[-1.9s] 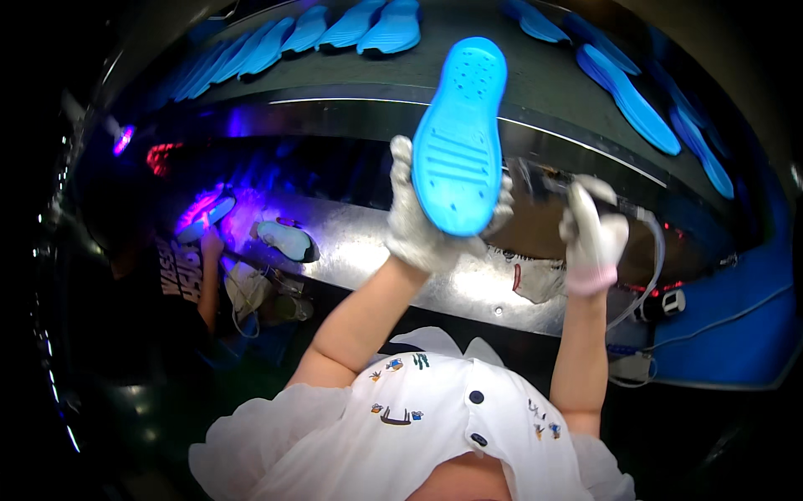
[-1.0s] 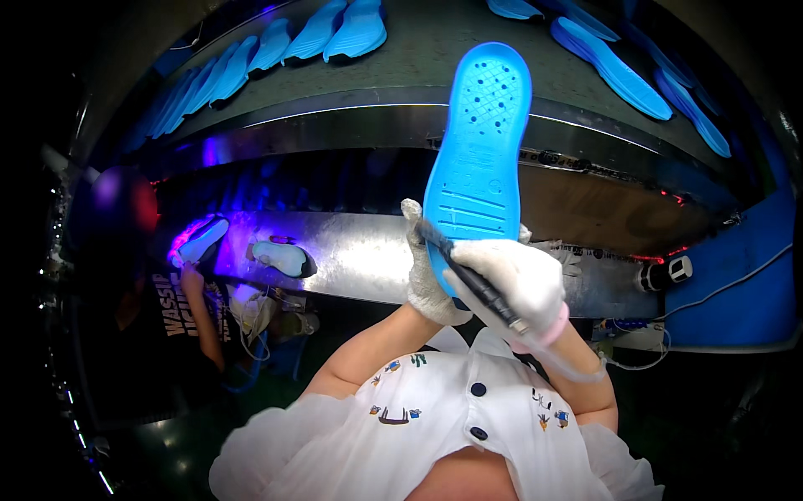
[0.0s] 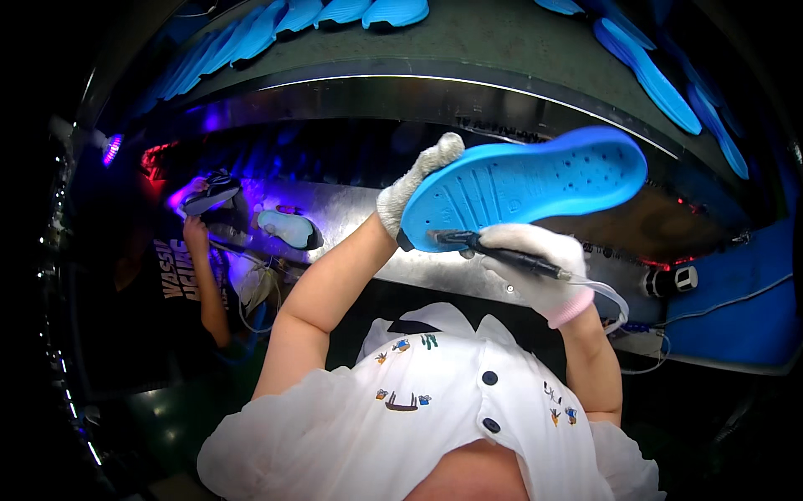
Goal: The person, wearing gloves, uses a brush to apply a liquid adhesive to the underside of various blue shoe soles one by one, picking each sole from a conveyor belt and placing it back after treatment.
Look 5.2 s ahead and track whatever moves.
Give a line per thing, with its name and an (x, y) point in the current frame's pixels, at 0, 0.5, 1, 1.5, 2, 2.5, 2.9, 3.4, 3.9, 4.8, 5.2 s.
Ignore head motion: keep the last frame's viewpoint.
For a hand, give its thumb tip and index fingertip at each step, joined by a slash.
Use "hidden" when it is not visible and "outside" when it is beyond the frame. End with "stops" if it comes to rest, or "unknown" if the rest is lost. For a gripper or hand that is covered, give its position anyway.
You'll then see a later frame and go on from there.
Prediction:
black adhesive brush with feed tube: (499, 253) (514, 265) (548, 263) (591, 254) (609, 235) (612, 224) (600, 203) (501, 219) (539, 183) (491, 255) (477, 279)
blue shoe sole: (524, 185) (501, 206) (499, 175) (556, 55) (582, 31) stops
blue shoe sole: (397, 11) (397, 11) (397, 11) (397, 11) outside (442, 86) (445, 89) (443, 109) (495, 140) (500, 143) (513, 195)
left hand: (444, 137)/(497, 160) (481, 137)/(500, 167) (459, 103)/(474, 126) (487, 17)/(570, 75) (388, 40)/(383, 36) (368, 129)/(365, 115) (380, 102)/(490, 99) (381, 139)/(486, 127) (408, 170)/(502, 156) (411, 112)/(510, 140) (449, 147)/(463, 151)
right hand: (488, 264)/(488, 246) (509, 280)/(502, 259) (545, 275)/(538, 251) (572, 271)/(591, 247) (600, 245)/(608, 230) (621, 225)/(614, 214) (621, 208)/(614, 195) (488, 212)/(494, 200) (524, 185)/(534, 170) (487, 264)/(484, 252) (474, 289)/(467, 275)

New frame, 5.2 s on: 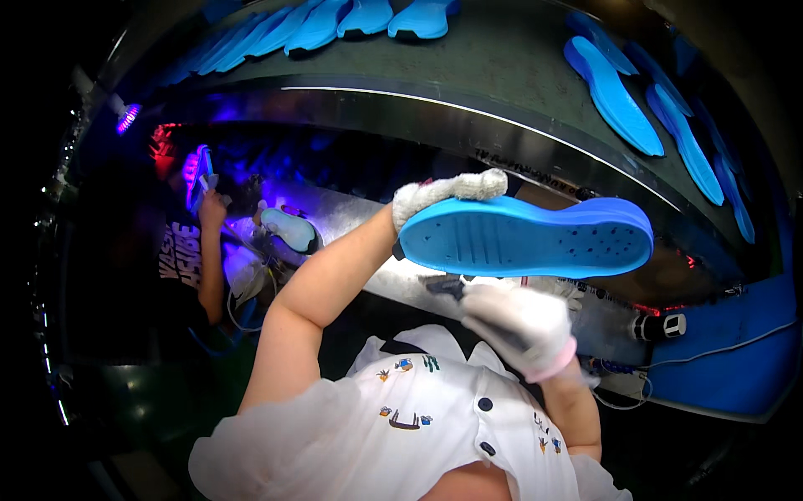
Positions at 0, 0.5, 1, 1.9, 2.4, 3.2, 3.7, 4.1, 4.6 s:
black adhesive brush with feed tube: (479, 311) (498, 317) (548, 287) (597, 269) (604, 269) (544, 222) (548, 248) (489, 298) (495, 283)
blue shoe sole: (524, 235) (518, 227) (506, 206) (548, 16) stops
blue shoe sole: (423, 18) (423, 18) (423, 18) (454, 25) (433, 112) (514, 190) (497, 196) (480, 177) (517, 204)
left hand: (468, 178)/(481, 184) (491, 145)/(507, 166) (465, 136)/(489, 152) (423, 64)/(414, 50) (346, 105)/(446, 124) (408, 201)/(504, 205) (400, 204)/(498, 205) (390, 180)/(504, 176) (420, 144)/(503, 180)
right hand: (475, 319)/(470, 306) (503, 327)/(492, 307) (544, 299)/(542, 275) (591, 273)/(597, 262) (615, 269)/(606, 260) (515, 231)/(533, 212) (509, 260)/(519, 246) (481, 292)/(488, 280) (476, 303)/(477, 287)

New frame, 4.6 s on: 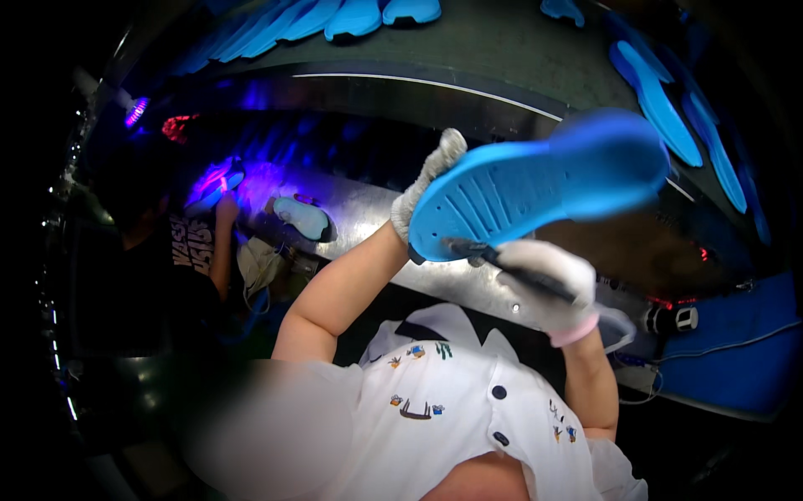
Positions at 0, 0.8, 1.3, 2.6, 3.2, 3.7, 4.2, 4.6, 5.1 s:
black adhesive brush with feed tube: (514, 268) (529, 270) (567, 294) (619, 256) (556, 181) (475, 176) (483, 194) (427, 228) (462, 219)
blue shoe sole: (537, 188) (525, 199) (517, 181) (559, 37) stops
blue shoe sole: (412, 10) (412, 10) (412, 10) (416, 50) (415, 119) (459, 140) (446, 132) (437, 107) (497, 152)
left hand: (439, 127)/(521, 165) (487, 124)/(517, 135) (472, 98)/(515, 144) (404, 86)/(401, 89) (363, 132)/(468, 139) (390, 150)/(474, 161) (379, 138)/(474, 161) (380, 107)/(479, 129) (437, 100)/(492, 138)
right hand: (496, 288)/(497, 272) (524, 290)/(520, 269) (544, 299)/(539, 268) (629, 265)/(623, 246) (560, 186)/(562, 181) (459, 180)/(472, 167) (439, 201)/(450, 185) (427, 233)/(419, 212) (439, 239)/(437, 219)

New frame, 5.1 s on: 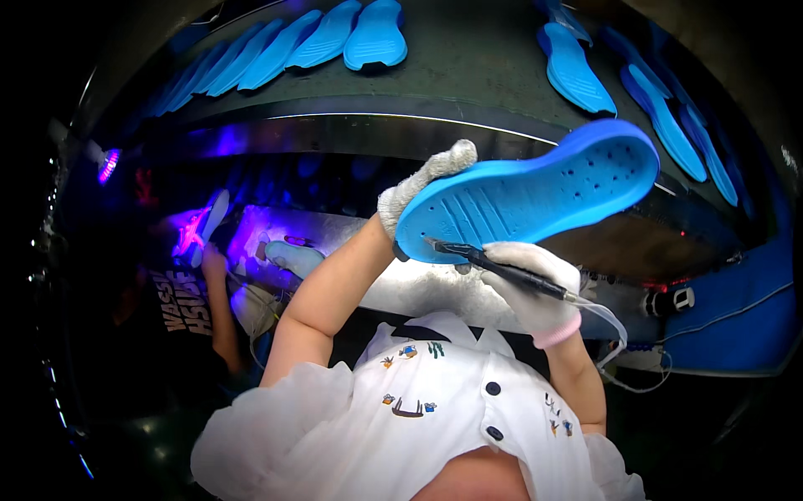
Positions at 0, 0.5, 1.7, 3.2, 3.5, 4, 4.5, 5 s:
black adhesive brush with feed tube: (504, 269) (508, 284) (585, 254) (528, 290) (531, 261) (536, 247) (548, 243) (494, 304)
blue shoe sole: (527, 195) (519, 213) (516, 13) stops
blue shoe sole: (375, 35) (375, 35) (375, 35) (479, 173) (509, 194) (506, 181) (494, 167) (517, 215)
left hand: (455, 140)/(506, 172) (474, 147)/(499, 162) (490, 22)/(508, 45) (397, 212)/(494, 198) (420, 229)/(505, 215) (414, 214)/(509, 201) (402, 184)/(505, 174) (446, 161)/(489, 175)
right hand: (482, 290)/(481, 273) (495, 297)/(489, 286) (574, 262)/(585, 241) (513, 269)/(526, 253) (520, 243)/(534, 229) (526, 247)/(535, 231) (506, 273)/(518, 251) (501, 303)/(489, 294)

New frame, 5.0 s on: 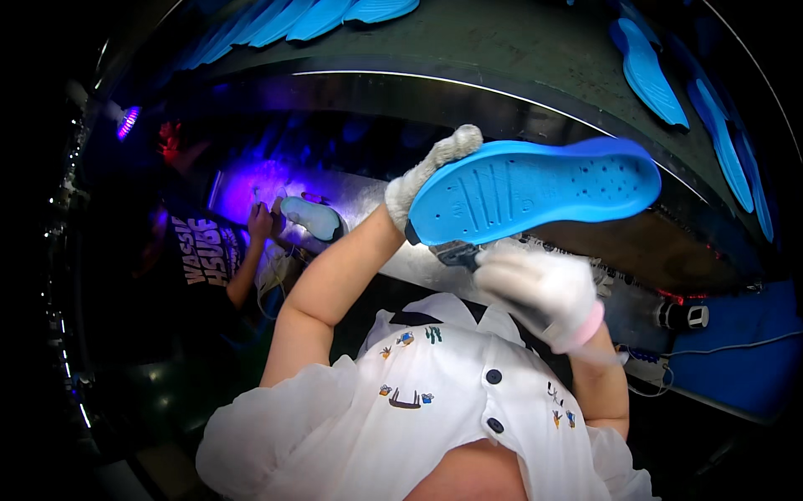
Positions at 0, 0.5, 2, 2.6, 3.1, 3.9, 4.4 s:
black adhesive brush with feed tube: (496, 282) (508, 281) (634, 246) (626, 238) (598, 204) (569, 191) (514, 269)
blue shoe sole: (532, 190) (515, 190) (581, 35) stops
blue shoe sole: (381, 9) (381, 9) (381, 9) (398, 62) (437, 114) (503, 151) (493, 144)
left hand: (462, 126)/(510, 146) (480, 120)/(505, 137) (516, 51)/(533, 40) (299, 111)/(327, 80) (364, 122)/(486, 127) (420, 164)/(513, 166) (411, 147)/(526, 151)
right hand: (504, 282)/(491, 271) (518, 285)/(507, 269) (643, 253)/(645, 240) (635, 238)/(630, 229) (604, 196)/(602, 186) (533, 201)/(546, 188) (506, 257)/(510, 241)

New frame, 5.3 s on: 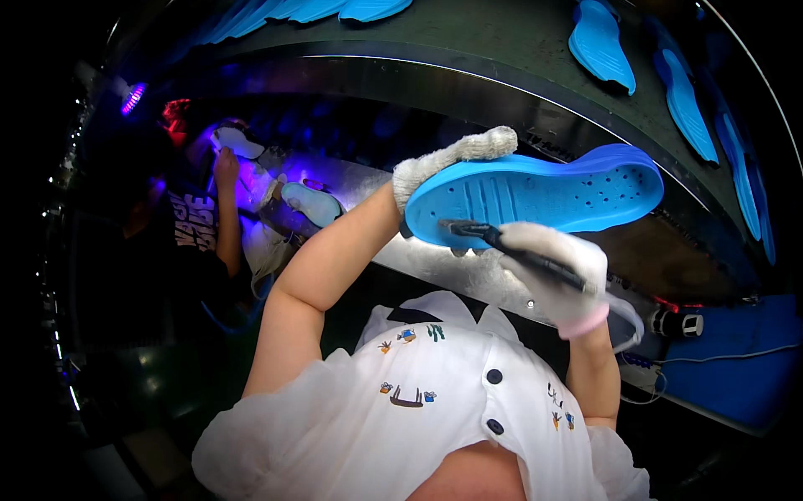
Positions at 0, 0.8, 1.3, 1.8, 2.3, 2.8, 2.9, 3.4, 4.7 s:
black adhesive brush with feed tube: (514, 250) (553, 246) (567, 244) (613, 246) (614, 225) (596, 137) (565, 125) (542, 192) (500, 257)
blue shoe sole: (532, 197) (522, 165) (519, 113) outside stops
blue shoe sole: (374, 9) (374, 9) (374, 9) outside (415, 54) (489, 119) (509, 132) (505, 139) (526, 178)
left hand: (471, 134)/(512, 157) (493, 94)/(512, 110) (459, 35)/(528, 81) (400, 20)/(397, 4) (335, 84)/(363, 61) (398, 127)/(513, 139) (407, 136)/(520, 146) (418, 156)/(511, 160) (476, 121)/(498, 132)
right hand: (498, 277)/(496, 259) (547, 265)/(543, 243) (565, 260)/(570, 227) (606, 249)/(611, 235) (619, 221)/(614, 214) (591, 140)/(593, 139) (547, 131)/(561, 124) (530, 186)/(545, 165) (499, 267)/(490, 249)

